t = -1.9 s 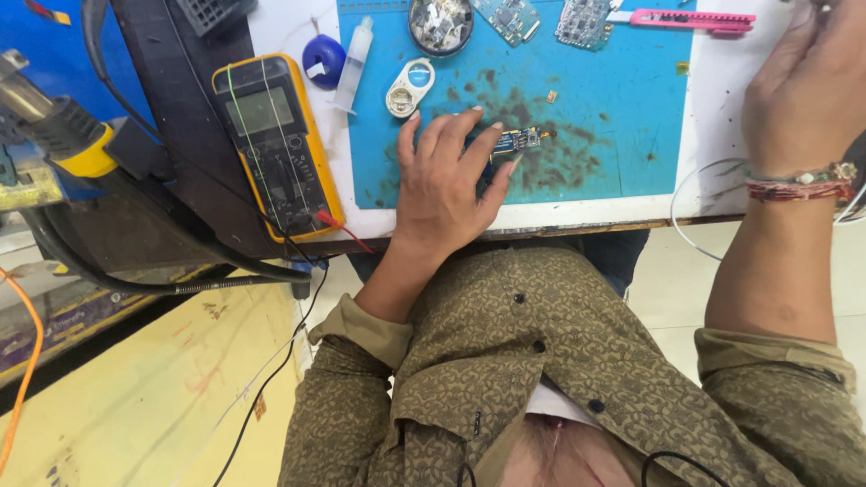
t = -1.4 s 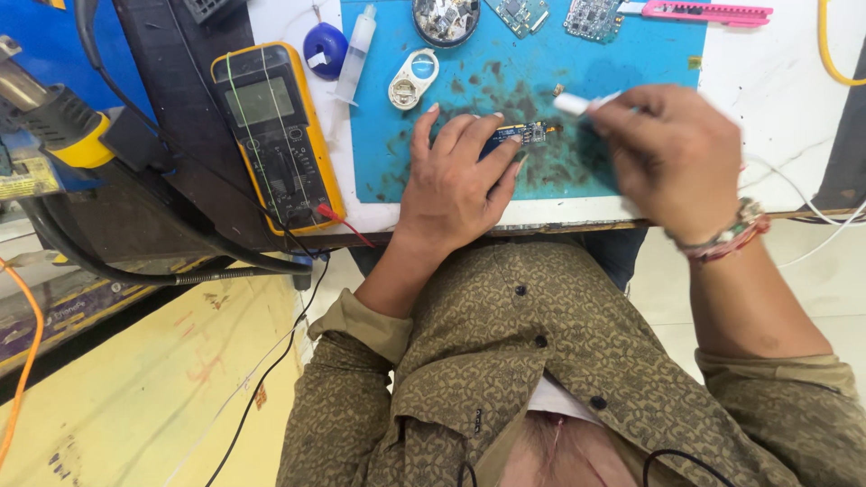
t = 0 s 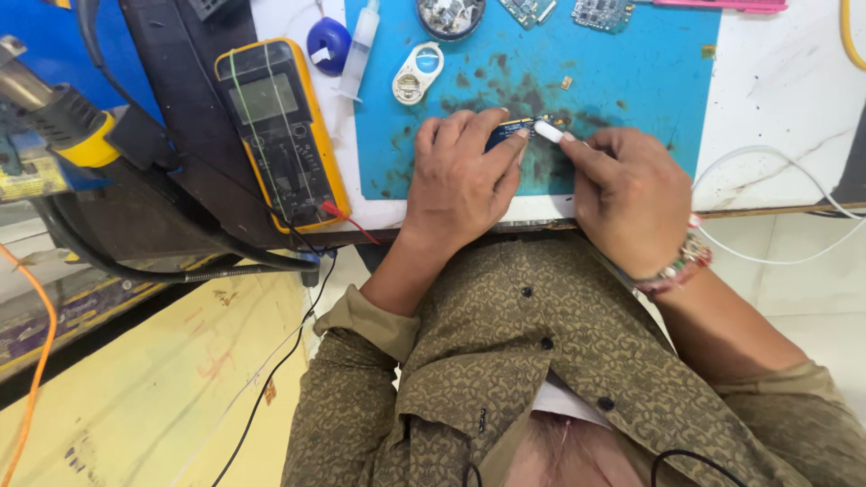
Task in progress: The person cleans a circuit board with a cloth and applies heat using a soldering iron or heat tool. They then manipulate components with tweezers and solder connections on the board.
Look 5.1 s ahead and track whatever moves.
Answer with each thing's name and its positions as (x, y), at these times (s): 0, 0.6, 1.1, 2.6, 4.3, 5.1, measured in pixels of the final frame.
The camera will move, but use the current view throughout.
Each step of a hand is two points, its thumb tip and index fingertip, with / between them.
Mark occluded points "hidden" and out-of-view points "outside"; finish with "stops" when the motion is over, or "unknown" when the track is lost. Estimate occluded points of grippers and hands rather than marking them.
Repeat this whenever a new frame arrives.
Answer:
red and white toothbrush wrapped with cloth: (559, 137) (556, 141) (546, 115) (548, 111) (688, 96) (688, 96)
left hand: (516, 161)/(522, 132) (510, 155)/(517, 126) (512, 152)/(516, 122) (512, 155)/(519, 125) (513, 156)/(515, 130) (500, 161)/(517, 113)
right hand: (582, 161)/(562, 139) (578, 163)/(559, 141) (576, 147)/(562, 132) (568, 139)/(559, 127) (781, 53)/(820, 38) (579, 124)/(583, 109)

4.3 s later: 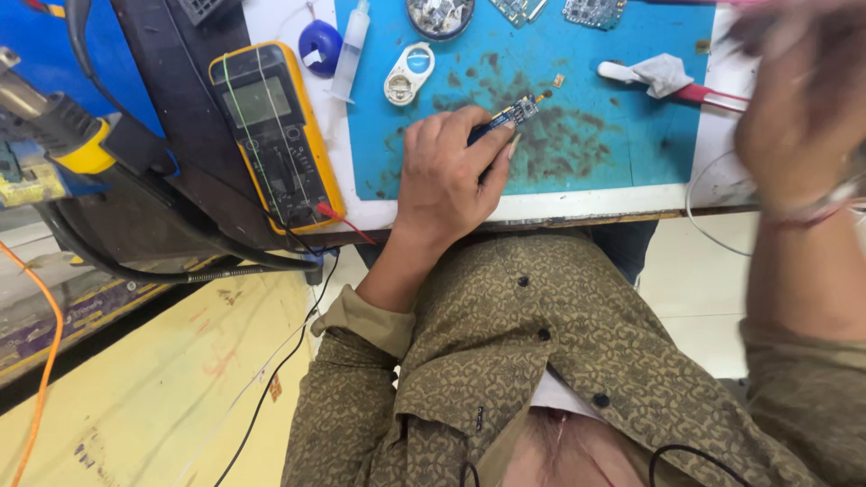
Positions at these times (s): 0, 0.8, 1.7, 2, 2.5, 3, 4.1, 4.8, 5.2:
narrow blue circuit board: (503, 119) (508, 115) (495, 116) (510, 114) (514, 110) (483, 132) stops
metal tweezers: hidden (604, 122) (590, 124) (600, 123) (610, 120) (611, 113) (403, 177) (581, 182) (617, 138)
black and yellow hot air gun: (89, 149) (89, 149) (89, 149) (89, 149) (89, 149) (89, 149) (447, 98) (391, 75) (450, 69)
left hand: (508, 152)/(509, 126) (495, 157)/(511, 109) (494, 155)/(514, 106) (497, 151)/(502, 107) (496, 150)/(503, 114) (204, 247)/(156, 268) (423, 304)/(410, 302) (269, 235)/(274, 154) (477, 21)/(445, 27)
right hand: (773, 41)/(811, 25) (573, 118)/(576, 104) (565, 118)/(567, 113) (571, 111)/(577, 104) (581, 108)/(586, 106) (590, 104)/(595, 86) (426, 221)/(395, 209) (556, 182)/(571, 156) (607, 167)/(605, 128)

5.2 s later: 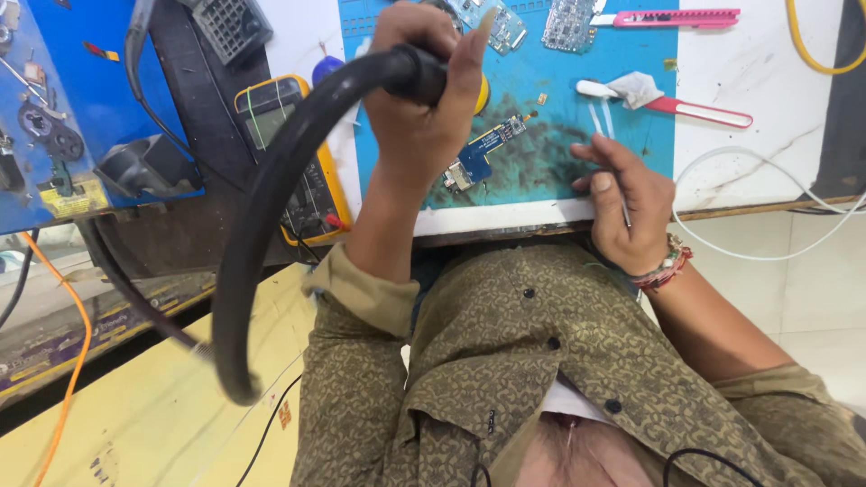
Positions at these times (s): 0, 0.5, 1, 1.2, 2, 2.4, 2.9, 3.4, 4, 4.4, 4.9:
metal tweezers: (608, 146) (579, 130) (541, 135) (541, 134) (541, 133) (542, 134) (542, 133) (542, 135) (543, 133) (550, 131) (555, 139)
left hand: (476, 41)/(449, 47) (422, 18)/(421, 45) (434, 7)/(432, 32) (427, 13)/(430, 38) (421, 26)/(431, 51) (419, 30)/(428, 48) stops
right hand: (601, 173)/(596, 138) (575, 164)/(577, 134) (545, 174)/(543, 144) (543, 176)/(543, 142) (546, 174)/(537, 141) (550, 172)/(537, 140) (553, 173)/(538, 141) (552, 173)/(538, 141) (553, 173)/(538, 141) (553, 172)/(552, 139) (556, 169)/(559, 148)

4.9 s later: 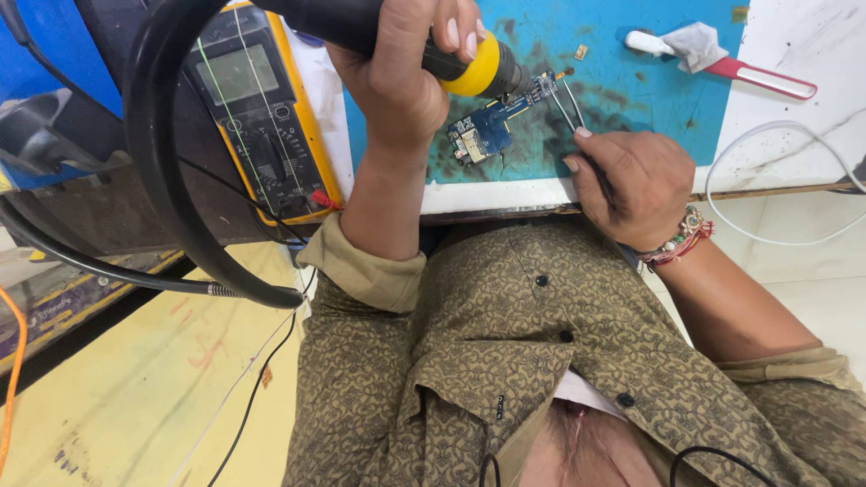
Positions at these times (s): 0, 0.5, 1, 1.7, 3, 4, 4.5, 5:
metal tweezers: (576, 122) (567, 119) (562, 116) (562, 117) (615, 122) (599, 114) (589, 110) (577, 120)
right hand: (573, 157)/(581, 135) (563, 162)/(568, 131) (561, 160)/(563, 127) (570, 158)/(557, 128) (610, 168)/(622, 137) (601, 131)/(612, 121) (593, 120)/(601, 115) (579, 129)/(589, 126)

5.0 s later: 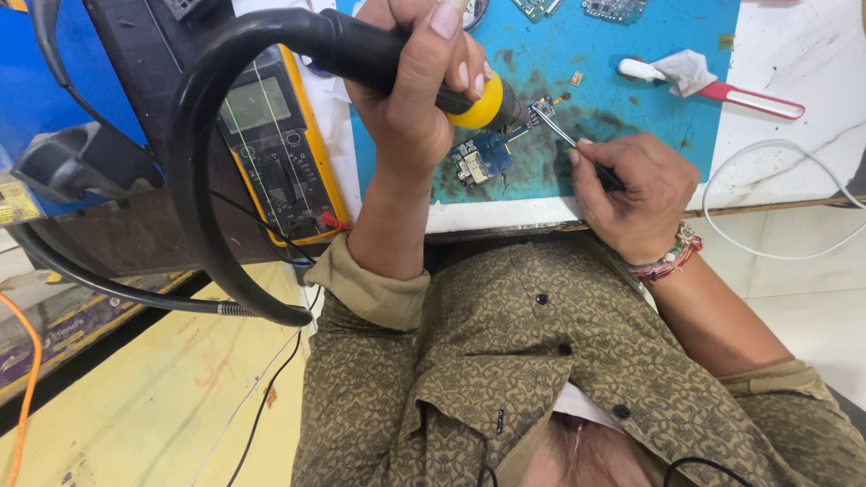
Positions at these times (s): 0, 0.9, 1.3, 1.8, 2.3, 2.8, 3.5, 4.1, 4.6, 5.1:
metal tweezers: (575, 145) (580, 143) (580, 143) (582, 144) (582, 143) (584, 142) (607, 155) (605, 175) (611, 172) (609, 155)
black and yellow hot air gun: (463, 99) (463, 97) (464, 97) (466, 96) (466, 97) (465, 96) (429, 165) outside (45, 162) (80, 170)
left hand: (439, 19)/(447, 47) (434, 23)/(442, 52) (436, 21)/(440, 52) (438, 20)/(442, 54) (435, 20)/(441, 50) (436, 22)/(440, 44) (318, 154)/(331, 163) outside/(38, 272) (77, 249)/(125, 204) (409, 215)/(388, 196)
right hand: (578, 153)/(587, 151) (585, 153)/(596, 156) (585, 152)/(597, 155) (584, 153)/(596, 156) (584, 152)/(596, 155) (587, 149)/(598, 152) (597, 154)/(614, 150) (592, 162)/(607, 162) (590, 163)/(605, 156) (600, 150)/(610, 158)

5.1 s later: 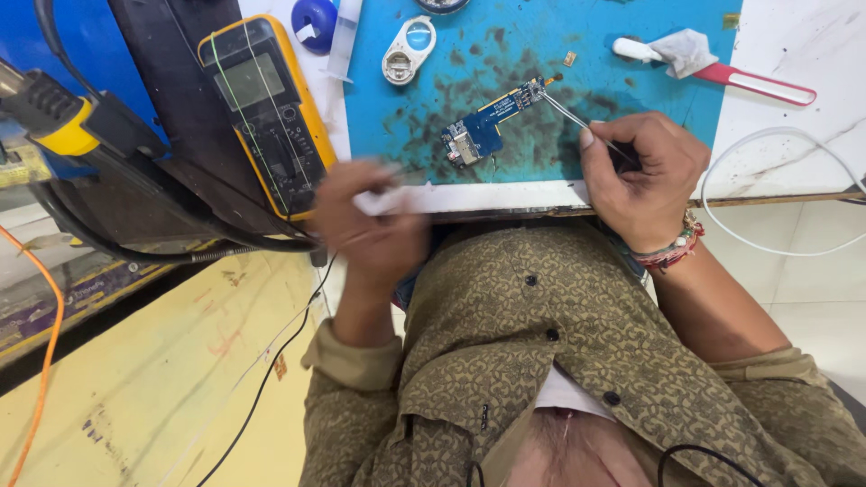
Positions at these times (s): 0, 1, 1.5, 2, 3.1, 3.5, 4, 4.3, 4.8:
narrow blue circuit board: (489, 124) (493, 120) (493, 120) (491, 121) (497, 125) (528, 123) (527, 116) stops
metal tweezers: (589, 129) (575, 128) (573, 128) (572, 130) (859, 4) (859, 4) (859, 4) (859, 4) (799, 40)
clear plastic syringe: (342, 35) (342, 35) (342, 35) (342, 35) (342, 35) (342, 35) (343, 31) (337, 22) (437, 125)
left hand: (395, 190)/(374, 171) (502, 152)/(477, 112) (502, 149)/(477, 113) (501, 147)/(478, 112) (499, 169)/(462, 119) (489, 185)/(483, 155) (356, 61)/(324, 41) (346, 54)/(312, 25) (450, 139)/(427, 116)
right hand: (592, 129)/(603, 138) (584, 135)/(597, 144) (585, 133)/(599, 145) (585, 136)/(596, 144) (690, 130)/(699, 105) (504, 160)/(537, 95) (604, 129)/(614, 102) (809, 68)/(842, 35) (795, 65)/(785, 58)

